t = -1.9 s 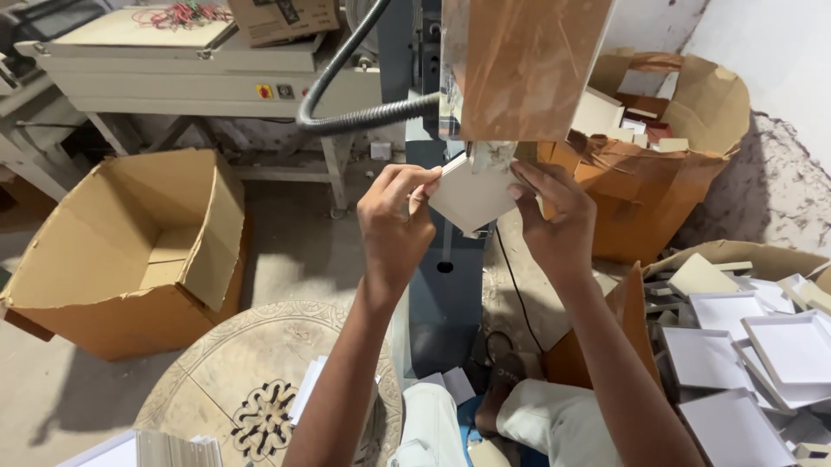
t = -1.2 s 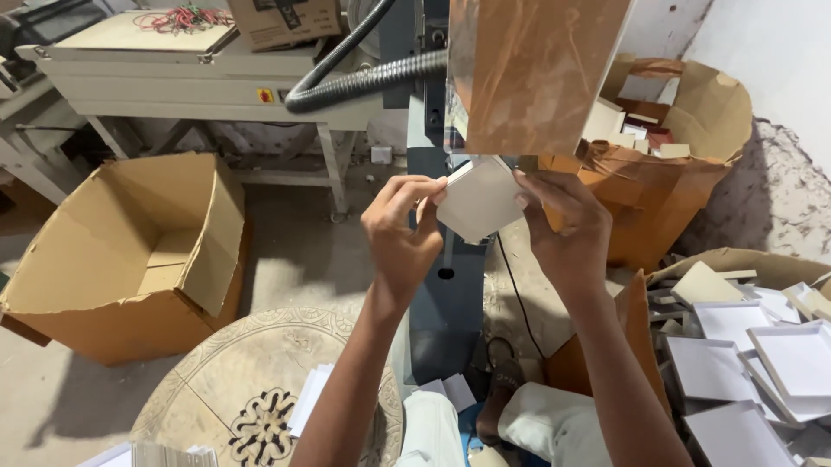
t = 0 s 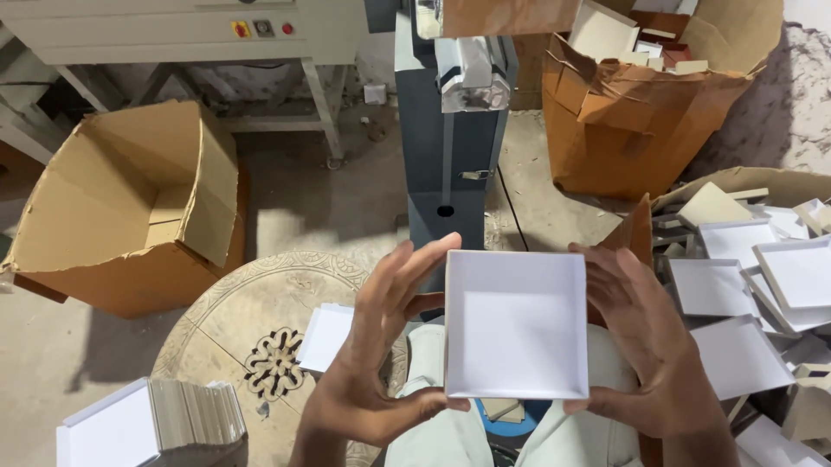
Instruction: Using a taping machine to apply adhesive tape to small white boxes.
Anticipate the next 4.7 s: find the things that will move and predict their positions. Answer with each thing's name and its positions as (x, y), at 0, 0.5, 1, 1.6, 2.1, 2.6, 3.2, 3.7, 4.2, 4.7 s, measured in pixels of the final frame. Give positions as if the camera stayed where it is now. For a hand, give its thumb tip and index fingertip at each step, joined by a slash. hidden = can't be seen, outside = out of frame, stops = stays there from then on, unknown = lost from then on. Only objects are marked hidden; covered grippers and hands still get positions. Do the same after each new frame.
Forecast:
small white cardboard box: (515, 324) (517, 338) (697, 304) hidden hidden hidden hidden hidden hidden hidden
small white cardboard box: (327, 337) (327, 337) (327, 337) (398, 306) (455, 103) (456, 109) (452, 103) (474, 105) (453, 97) (450, 110)
left hand: (464, 411)/(396, 251) (471, 404)/(432, 268) (466, 356)/(441, 272) (377, 330)/(374, 314) (415, 99)/(412, 69) (417, 108)/(424, 80) (406, 102)/(411, 79) (436, 124)/(452, 101) (419, 113)/(420, 83) (417, 104)/(418, 85)
right hand: (571, 404)/(623, 247) (566, 407)/(586, 289) (663, 421)/(690, 332) (557, 327)/(568, 286) (490, 114)/(500, 74) (495, 119)/(496, 90) (498, 114)/(497, 86) (501, 140)/(499, 106) (497, 93)/(528, 46) (493, 115)/(493, 87)

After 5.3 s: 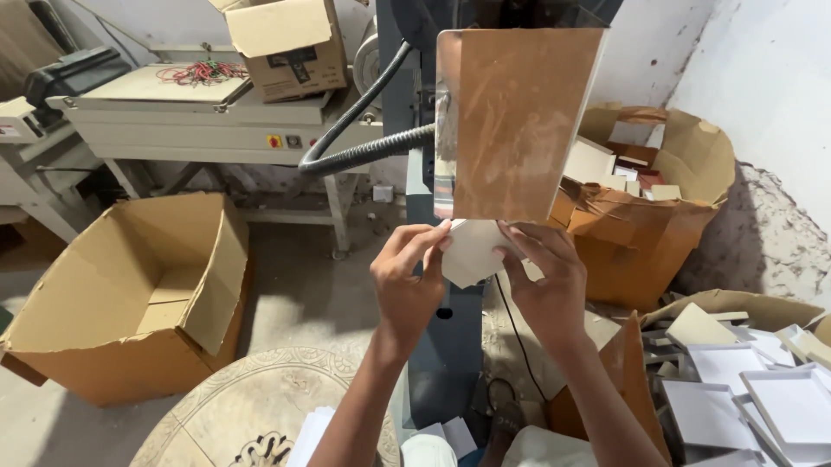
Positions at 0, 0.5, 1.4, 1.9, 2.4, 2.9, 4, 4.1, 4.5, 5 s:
small white cardboard box: (473, 250) (490, 257) (479, 252) (509, 388) (567, 451) hidden hidden hidden hidden hidden
small white cardboard box: (312, 437) (312, 437) (312, 437) (312, 437) (312, 437) (321, 451) (470, 246) (469, 249) (491, 245) (473, 252)
left hand: (441, 238)/(444, 218) (463, 264)/(489, 251) (441, 255)/(432, 231) outside/(431, 305) outside/(501, 366) (362, 460)/(351, 460) (430, 243)/(444, 219) (430, 247)/(445, 221) (468, 257)/(478, 246) (438, 242)/(444, 224)
right hand: (500, 252)/(503, 227) (508, 278)/(503, 258) (514, 265)/(516, 239) (532, 466)/(549, 396) outside/(630, 381) unknown

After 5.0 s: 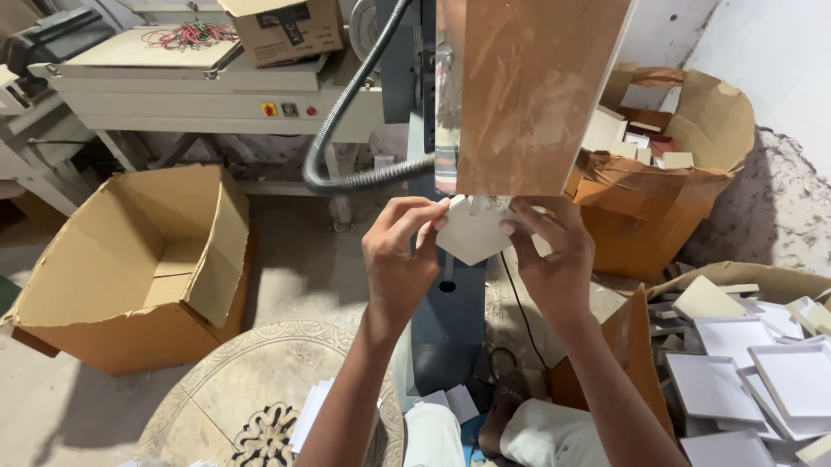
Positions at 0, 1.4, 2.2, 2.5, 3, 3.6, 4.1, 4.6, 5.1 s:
small white cardboard box: (474, 228) (470, 223) (509, 309) (524, 324) (574, 356) (685, 394) (682, 402) hidden hidden
small white cardboard box: (312, 415) (312, 415) (312, 415) (312, 415) (312, 415) (312, 415) (312, 415) (323, 439) (328, 427)
left hand: (438, 218)/(444, 199) (434, 210)/(436, 196) (471, 370)/(441, 238) (469, 389)/(446, 244) (495, 376)/(468, 261) (481, 192)/(482, 182) (452, 190)/(452, 184) (370, 424)/(357, 396) (359, 442)/(344, 419)
right hand: (505, 226)/(510, 202) (501, 222)/(507, 200) (528, 377)/(544, 324) (576, 399)/(589, 260) (622, 432)/(643, 304) (710, 449)/(753, 383) (719, 453)/(753, 391) outside/(821, 448) (661, 455)/(717, 441)

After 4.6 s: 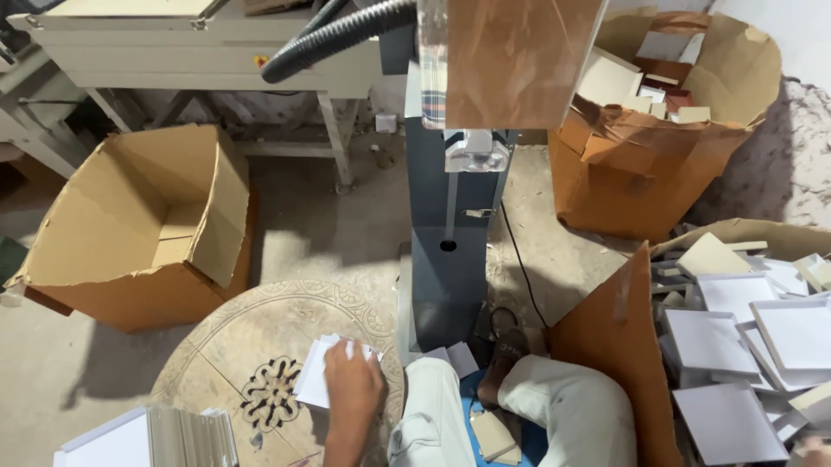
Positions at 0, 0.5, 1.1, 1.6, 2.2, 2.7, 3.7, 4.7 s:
small white cardboard box: (328, 374) (335, 365) (331, 365) (330, 366) (457, 339) (446, 176) (457, 139) (450, 158)
left hand: (375, 362)/(361, 338) (365, 380)/(350, 359) (358, 380)/(354, 371) (359, 383)/(353, 383) (407, 329)/(407, 326) (417, 173)/(421, 143) (438, 165)/(450, 147) (419, 167)/(430, 142)
right hand: (755, 408)/(814, 382) (655, 390)/(711, 378) (646, 393)/(670, 376) (632, 395)/(652, 376) (487, 334)/(494, 290) (496, 172)/(507, 137) (498, 164)/(516, 121) (508, 164)/(517, 130)

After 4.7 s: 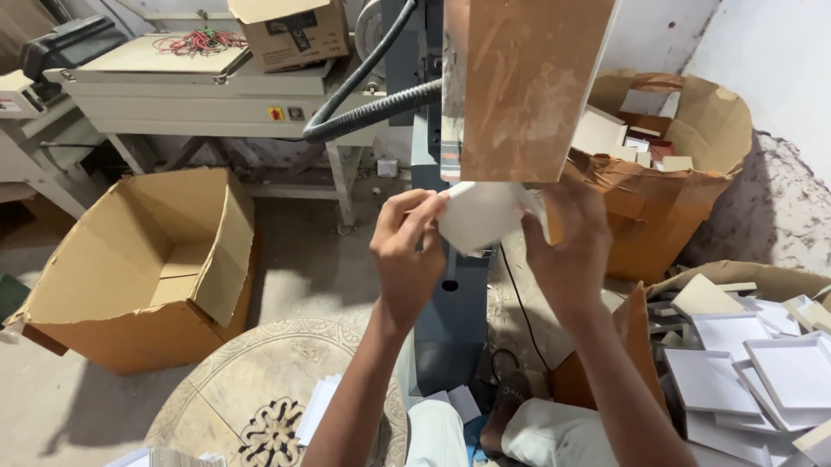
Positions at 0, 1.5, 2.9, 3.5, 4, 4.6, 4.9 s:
small white cardboard box: (482, 215) (473, 222) (520, 424) hidden hidden hidden hidden
small white cardboard box: (318, 410) (318, 410) (318, 410) (339, 401) stops
left hand: (436, 217)/(448, 195) (427, 226)/(435, 205) outside/(468, 356) (362, 406)/(345, 398) (354, 432)/(338, 418) (357, 431)/(350, 425) (357, 432)/(351, 425)
right hand: (517, 216)/(526, 186) (513, 216)/(518, 198) outside/(574, 362) (736, 456)/(761, 418) (637, 449)/(662, 417) (588, 449)/(598, 422) (583, 452)/(586, 425)

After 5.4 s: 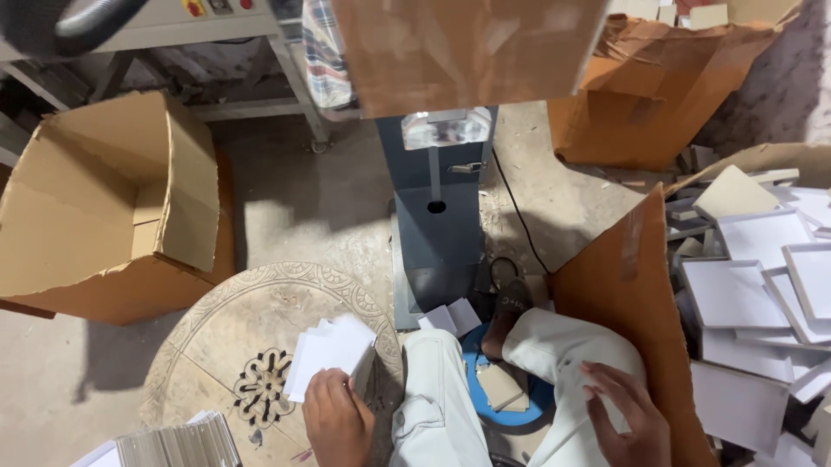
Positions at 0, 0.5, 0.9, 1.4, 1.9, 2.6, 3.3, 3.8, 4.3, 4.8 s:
small white cardboard box: (330, 357) (457, 351) (462, 344) (466, 228) (444, 161) (487, 186) (458, 170) (442, 165) (479, 177) (435, 160)
left hand: (353, 381)/(346, 375) (414, 369)/(407, 359) (428, 361)/(426, 333) (418, 244)/(414, 217) (397, 154)/(397, 135) (450, 189)/(446, 177) (414, 160)/(407, 134) (393, 150)/(393, 126) (437, 187)/(446, 167) (389, 153)/(388, 125)
right hand: (586, 395)/(583, 369) (496, 360)/(492, 315) (496, 357)/(492, 313) (514, 234)/(521, 202) (505, 154)/(508, 126) (515, 182)/(544, 129) (502, 159)/(511, 123) (499, 152)/(500, 116) (490, 187)/(502, 135) (496, 143)/(509, 117)

